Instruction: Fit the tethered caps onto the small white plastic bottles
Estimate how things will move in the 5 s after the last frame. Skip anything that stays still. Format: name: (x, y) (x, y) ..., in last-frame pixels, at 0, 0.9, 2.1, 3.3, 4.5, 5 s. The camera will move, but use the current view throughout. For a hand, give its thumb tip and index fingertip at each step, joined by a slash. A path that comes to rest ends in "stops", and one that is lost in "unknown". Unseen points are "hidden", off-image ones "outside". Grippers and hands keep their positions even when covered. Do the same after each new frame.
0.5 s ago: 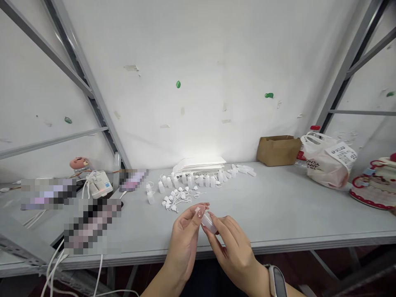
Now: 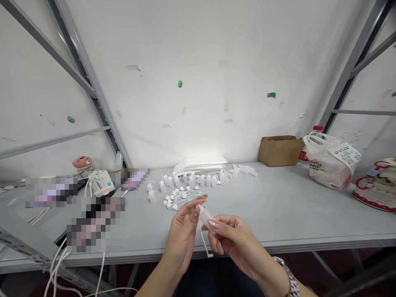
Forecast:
left hand: (198, 205)/(204, 204) (199, 210)/(203, 210) (198, 211)/(205, 212) (203, 213)/(206, 206) (199, 206)/(209, 207) (198, 204)/(206, 202)
right hand: (210, 220)/(209, 236) (209, 228)/(204, 222) (210, 230)/(205, 220) (211, 213)/(208, 238) (207, 221)/(203, 224) (206, 218)/(203, 213)

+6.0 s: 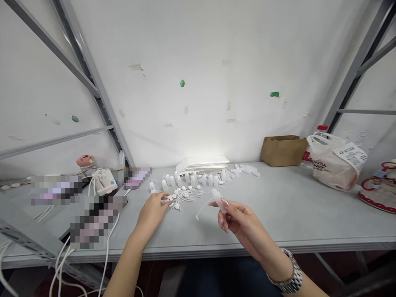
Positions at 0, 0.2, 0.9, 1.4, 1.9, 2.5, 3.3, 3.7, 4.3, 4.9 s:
small white plastic bottle: (219, 200) (219, 200) (217, 201) (217, 201) (215, 202) (211, 205) (208, 212) (210, 215) stops
white nozzle cap: hidden hidden hidden hidden hidden (173, 201) (195, 203) (199, 208) stops
left hand: (172, 199)/(171, 196) (173, 207)/(180, 201) (178, 205)/(184, 206) (181, 204)/(186, 205) (183, 199)/(187, 200) (177, 205)/(176, 202) (191, 198)/(191, 200) (195, 200)/(194, 201) (200, 206)/(198, 199) (201, 206)/(199, 199)
right hand: (224, 200)/(220, 217) (223, 200)/(212, 207) (220, 202)/(216, 218) (221, 200)/(214, 214) (218, 201)/(211, 213) (213, 204)/(205, 210) (208, 215)/(204, 216) (209, 221)/(207, 214) (211, 222)/(208, 220) (215, 211)/(209, 230)

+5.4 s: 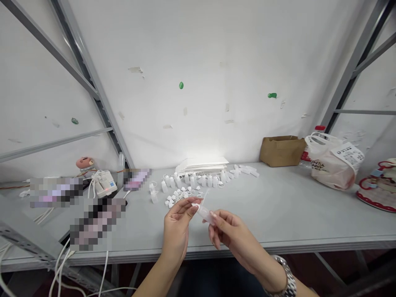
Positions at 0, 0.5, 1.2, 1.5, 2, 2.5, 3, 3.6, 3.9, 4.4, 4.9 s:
small white plastic bottle: (206, 214) (206, 213) (206, 221) (205, 218) (216, 197) (202, 218) stops
white nozzle cap: (196, 207) (197, 208) (199, 210) (198, 210) (211, 190) (194, 211) stops
left hand: (196, 205)/(193, 200) (199, 205)/(196, 201) (199, 206)/(194, 196) (199, 204)/(195, 198) (187, 194)/(192, 195) (189, 199)/(191, 194) (189, 199)/(189, 195) (184, 197)/(189, 199) (188, 201)/(193, 203) stops
right hand: (212, 210)/(209, 224) (212, 210)/(210, 224) (209, 216)/(202, 231) (206, 220)/(204, 230) (219, 203)/(212, 209) (205, 224)/(204, 227) (208, 224)/(206, 230) stops

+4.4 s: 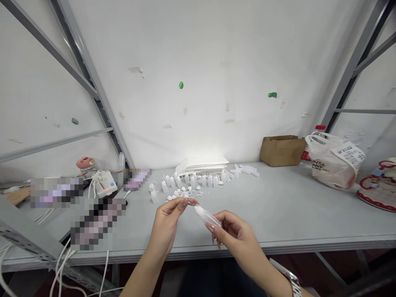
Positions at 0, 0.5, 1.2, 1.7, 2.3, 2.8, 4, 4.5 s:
small white plastic bottle: (207, 217) (206, 217) (206, 217) (208, 217) (209, 218) (205, 216) (195, 199) (181, 195)
white nozzle cap: (198, 209) (196, 210) (197, 209) (198, 209) (199, 214) (197, 211) (190, 198) (180, 192)
left hand: (188, 199)/(192, 202) (189, 199)/(193, 202) (189, 199)/(193, 204) (189, 200)/(194, 205) (193, 208)/(198, 211) (203, 216)/(206, 205) (189, 203)/(189, 191) (180, 196)/(180, 191)
right hand: (208, 224)/(210, 229) (208, 223)/(208, 229) (208, 223)/(208, 229) (209, 223)/(211, 229) (212, 222)/(212, 229) (208, 219)/(206, 225) (200, 203)/(206, 203) (195, 210)/(193, 202)

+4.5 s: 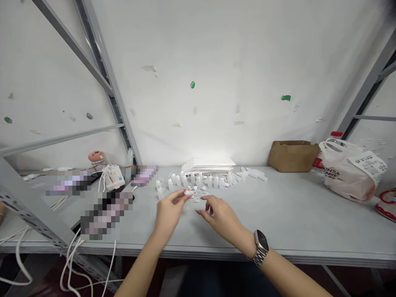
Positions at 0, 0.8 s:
small white plastic bottle: (188, 194) (153, 191)
white nozzle cap: (187, 191) (153, 189)
left hand: (187, 195)/(187, 190) (154, 191)/(154, 186)
right hand: (201, 210)/(200, 202) (222, 214)/(220, 215)

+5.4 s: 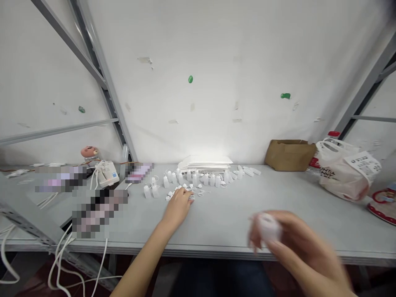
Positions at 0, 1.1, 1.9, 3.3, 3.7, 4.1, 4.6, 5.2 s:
small white plastic bottle: (269, 229) (209, 208) (215, 211) (215, 211) (216, 216) (217, 218) (215, 214) (213, 220)
thin white cap tether: hidden (198, 196) (207, 201) (205, 202) (208, 206) (208, 208) (207, 205) (205, 210)
left hand: (191, 200)/(195, 197) (198, 195)/(198, 196) (209, 204)/(208, 197) (204, 199)/(210, 205) (208, 204)/(212, 204) (211, 206)/(214, 208) (205, 202)/(209, 203) (206, 204)/(211, 208)
right hand: (257, 232)/(247, 220) (210, 213)/(206, 210) (214, 217)/(211, 209) (214, 218)/(210, 218) (216, 223)/(212, 215) (215, 222)/(213, 222) (216, 221)/(214, 210) (211, 224)/(211, 223)

